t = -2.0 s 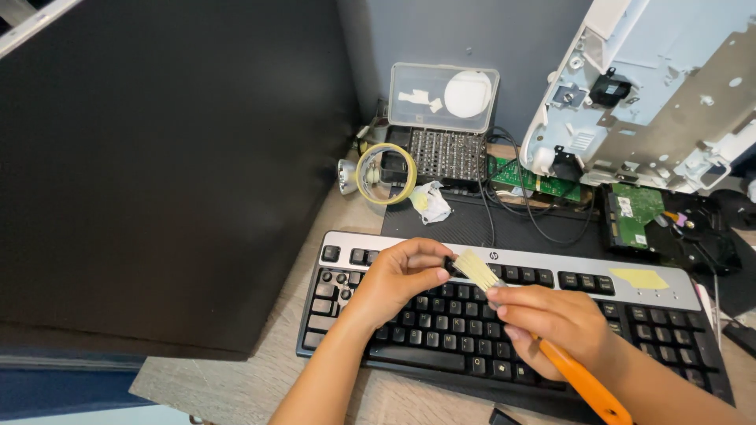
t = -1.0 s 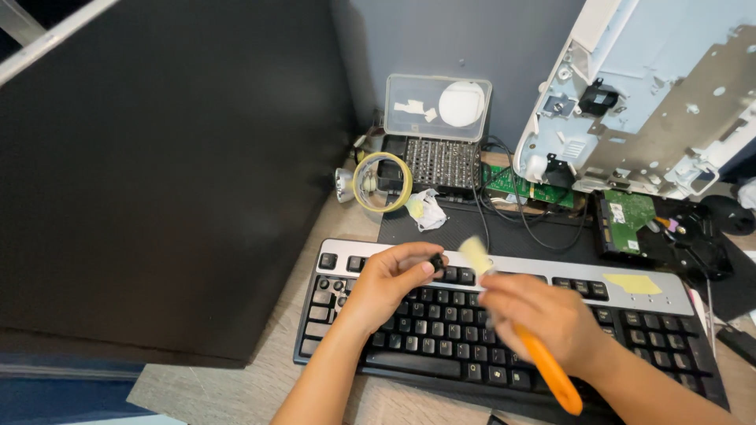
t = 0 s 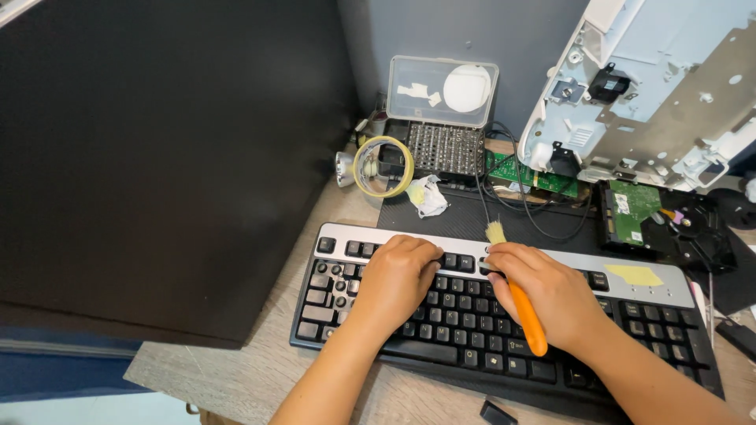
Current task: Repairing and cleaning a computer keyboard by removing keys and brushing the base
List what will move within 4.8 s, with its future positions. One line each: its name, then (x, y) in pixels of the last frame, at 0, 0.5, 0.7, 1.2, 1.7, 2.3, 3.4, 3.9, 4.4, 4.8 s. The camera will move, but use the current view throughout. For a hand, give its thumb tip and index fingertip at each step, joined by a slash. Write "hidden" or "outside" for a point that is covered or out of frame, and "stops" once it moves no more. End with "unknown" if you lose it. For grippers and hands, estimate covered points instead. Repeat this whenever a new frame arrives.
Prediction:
orange-handled brush: (517, 293) (517, 291) (517, 291) (515, 292) (516, 293) (513, 289) (504, 290) (503, 300) stops
thin metal pry tool: hidden hidden hidden hidden hidden hidden hidden (498, 262) (483, 232) (474, 247)
left hand: (433, 266)/(439, 255) (431, 261)/(440, 252) (428, 265)/(435, 255) (422, 258)/(436, 254) (431, 248)/(424, 224) (434, 246)/(415, 230) (433, 250)/(417, 227) (407, 248)/(416, 232) (415, 263)/(420, 246) (416, 260)/(421, 247)
right hand: (495, 278)/(490, 266) (493, 278)/(489, 265) (493, 279)/(489, 266) (495, 276)/(488, 271) (496, 277)/(488, 270) (497, 279)/(488, 270) (502, 294)/(486, 278) (499, 275)/(482, 257) (456, 254)/(453, 253) (447, 261)/(448, 256)

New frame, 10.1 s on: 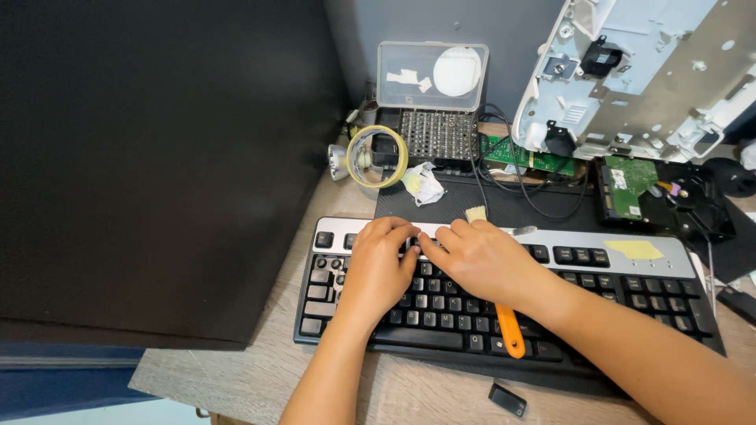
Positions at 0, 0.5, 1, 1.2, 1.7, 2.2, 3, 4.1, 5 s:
right hand: (441, 251)/(430, 244) (449, 250)/(429, 238) (454, 252)/(428, 239) (456, 252)/(428, 239) (449, 253)/(430, 241) (449, 253)/(450, 249) (458, 243)/(458, 241) (459, 242)/(456, 243) (448, 246)/(446, 243)

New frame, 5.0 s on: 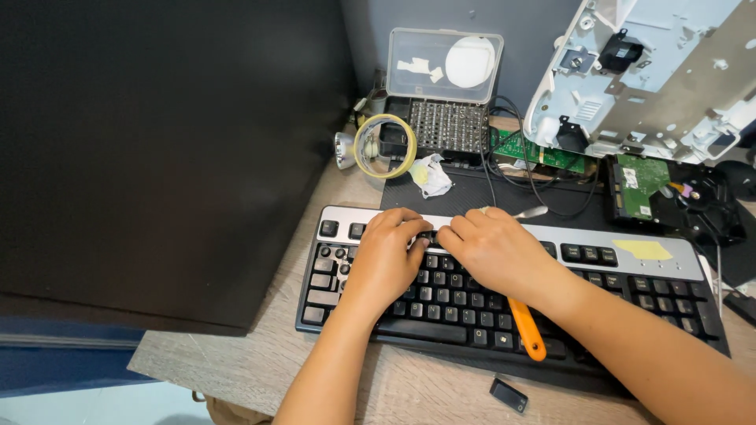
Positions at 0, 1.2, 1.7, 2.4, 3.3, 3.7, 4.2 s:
thin metal pry tool: (489, 226) (493, 237) (490, 242) stops
right hand: (454, 240)/(452, 237) (463, 246)/(459, 244) (454, 244)/(451, 241) (458, 245)/(448, 240) (452, 244)/(451, 243) (457, 247)/(445, 237) (457, 247)/(436, 232)

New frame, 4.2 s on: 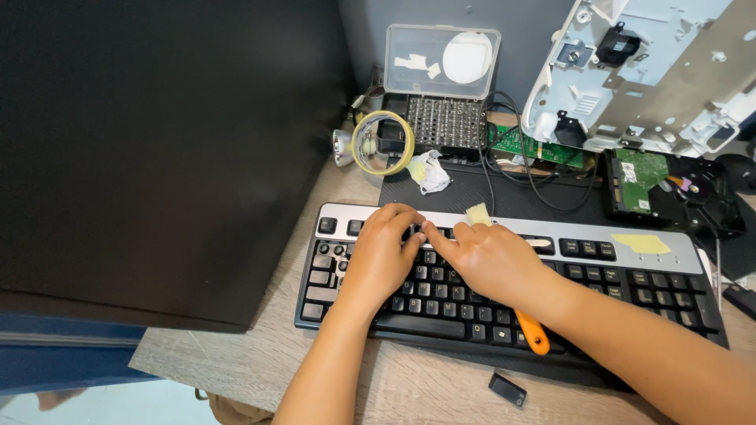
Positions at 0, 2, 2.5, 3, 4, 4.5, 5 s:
thin metal pry tool: (489, 241) (482, 217) (481, 219) (481, 217) (476, 210) (454, 224) (460, 223)
right hand: (455, 244)/(434, 230) (454, 226)/(439, 221) (453, 227)/(441, 225) (460, 230)/(439, 216) (450, 221)/(438, 220) (419, 220)/(424, 223) (441, 232)/(433, 234)

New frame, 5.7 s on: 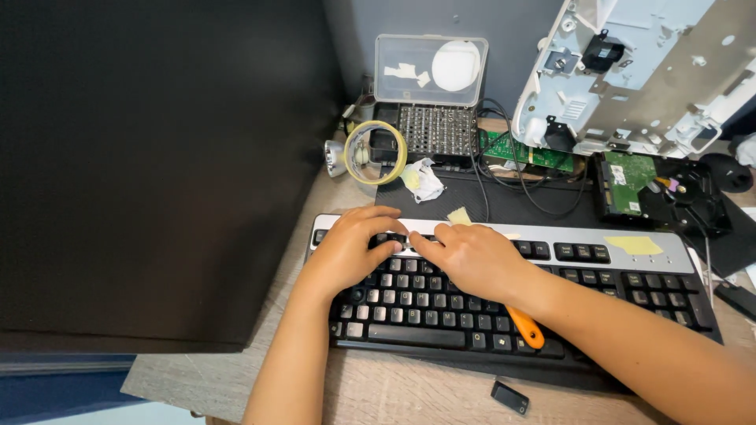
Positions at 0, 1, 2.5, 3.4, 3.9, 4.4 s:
thin metal pry tool: (461, 242) (460, 242) (454, 215) (446, 178) (461, 198) (459, 226)
left hand: (398, 246)/(407, 234) (398, 245)/(406, 232) (404, 251)/(409, 234) (394, 217)/(397, 218) (406, 233)/(408, 230) (383, 220)/(389, 211)
right hand: (440, 247)/(420, 239) (429, 248)/(417, 241) (426, 232)/(421, 238) (491, 178)/(517, 128) (462, 191)/(445, 184) (441, 201)/(420, 193)

